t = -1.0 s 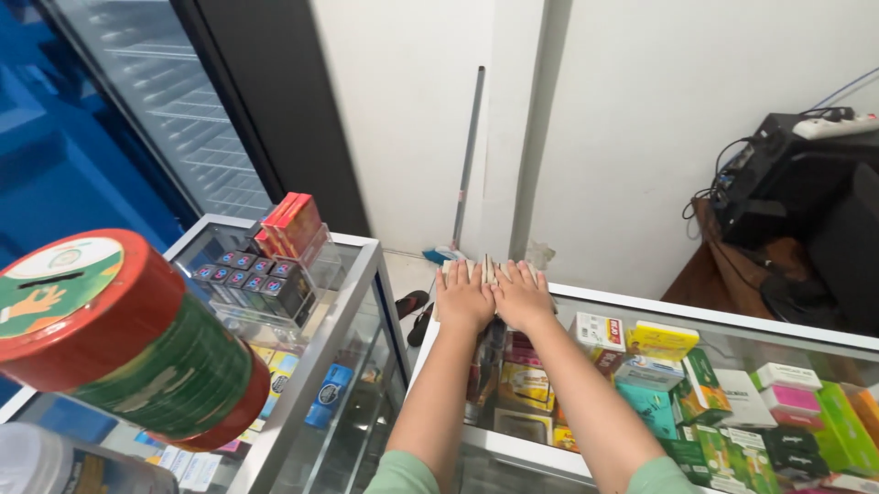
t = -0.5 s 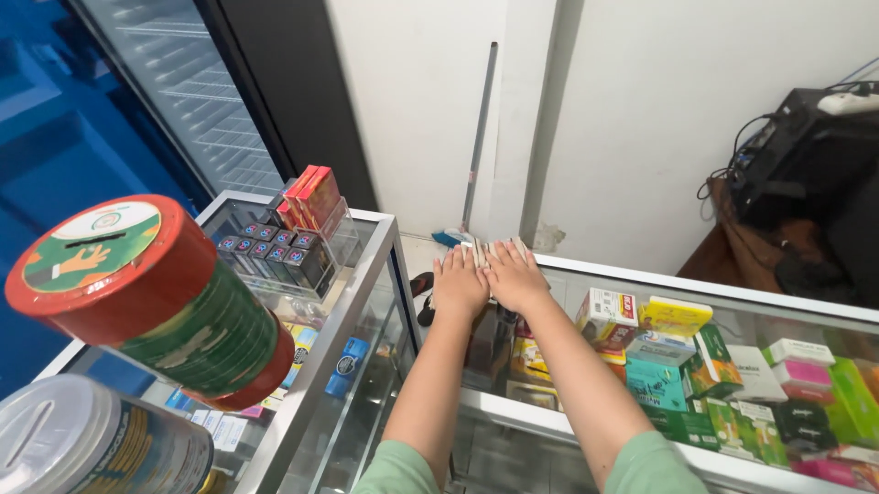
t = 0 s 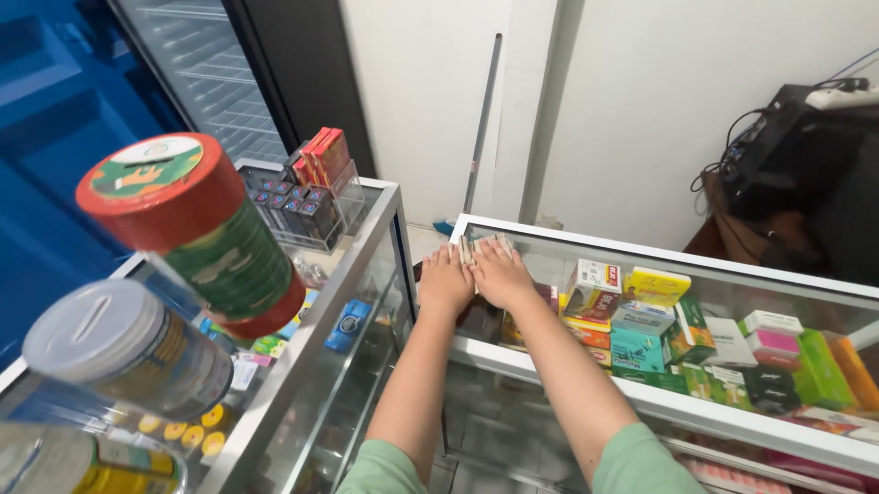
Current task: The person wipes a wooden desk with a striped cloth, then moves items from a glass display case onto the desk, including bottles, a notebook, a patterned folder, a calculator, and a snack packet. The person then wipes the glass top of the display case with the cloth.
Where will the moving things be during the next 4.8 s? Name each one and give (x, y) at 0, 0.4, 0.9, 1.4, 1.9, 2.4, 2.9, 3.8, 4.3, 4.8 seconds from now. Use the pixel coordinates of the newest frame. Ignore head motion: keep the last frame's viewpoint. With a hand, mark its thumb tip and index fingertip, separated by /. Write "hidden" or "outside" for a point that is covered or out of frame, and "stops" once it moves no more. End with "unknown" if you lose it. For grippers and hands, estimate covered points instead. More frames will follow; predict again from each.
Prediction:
beige striped cloth: (468, 258) (464, 298) (483, 330) (542, 339) (633, 364) (733, 387) (817, 406) outside outside outside
left hand: (466, 267)/(456, 250) (461, 301)/(447, 281) (483, 341)/(466, 315) (545, 354)/(526, 325) (637, 373)/(617, 340) (741, 398)/(715, 359) (833, 422)/(803, 377) outside outside outside
right hand: (471, 266)/(473, 254) (468, 302)/(468, 289) (489, 344)/(485, 323) (551, 358)/(548, 333) (642, 378)/(642, 354) (752, 402)/(747, 378) (836, 425)/(836, 404) outside outside outside

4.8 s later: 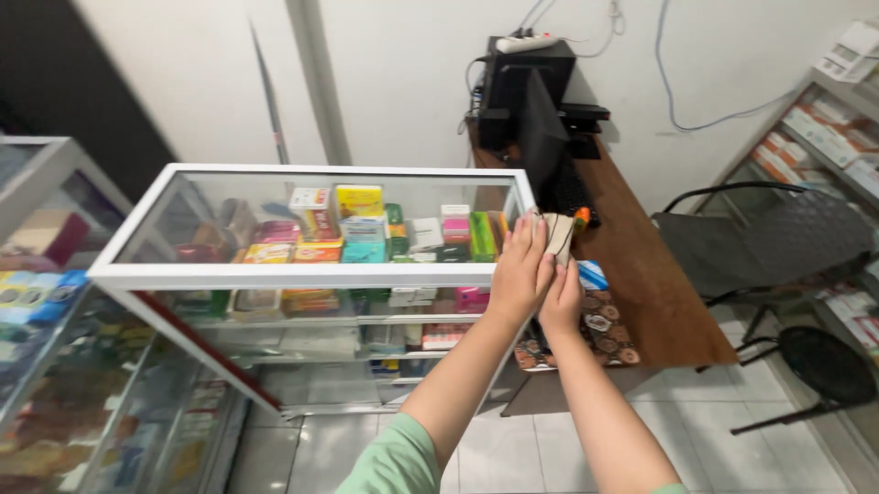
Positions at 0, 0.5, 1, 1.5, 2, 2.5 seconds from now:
beige striped cloth: (554, 236) (361, 241) (310, 260) (333, 291) (358, 343) (347, 331)
left hand: (550, 256)/(543, 219) (333, 237)/(322, 202) (286, 251)/(291, 256) (291, 259)/(302, 259) (356, 292)/(365, 290) (336, 308)/(344, 301)
right hand: (564, 265)/(560, 250) (392, 235)/(383, 224) (340, 258)/(331, 248) (377, 301)/(374, 289) (410, 341)/(393, 321) (365, 324)/(355, 310)

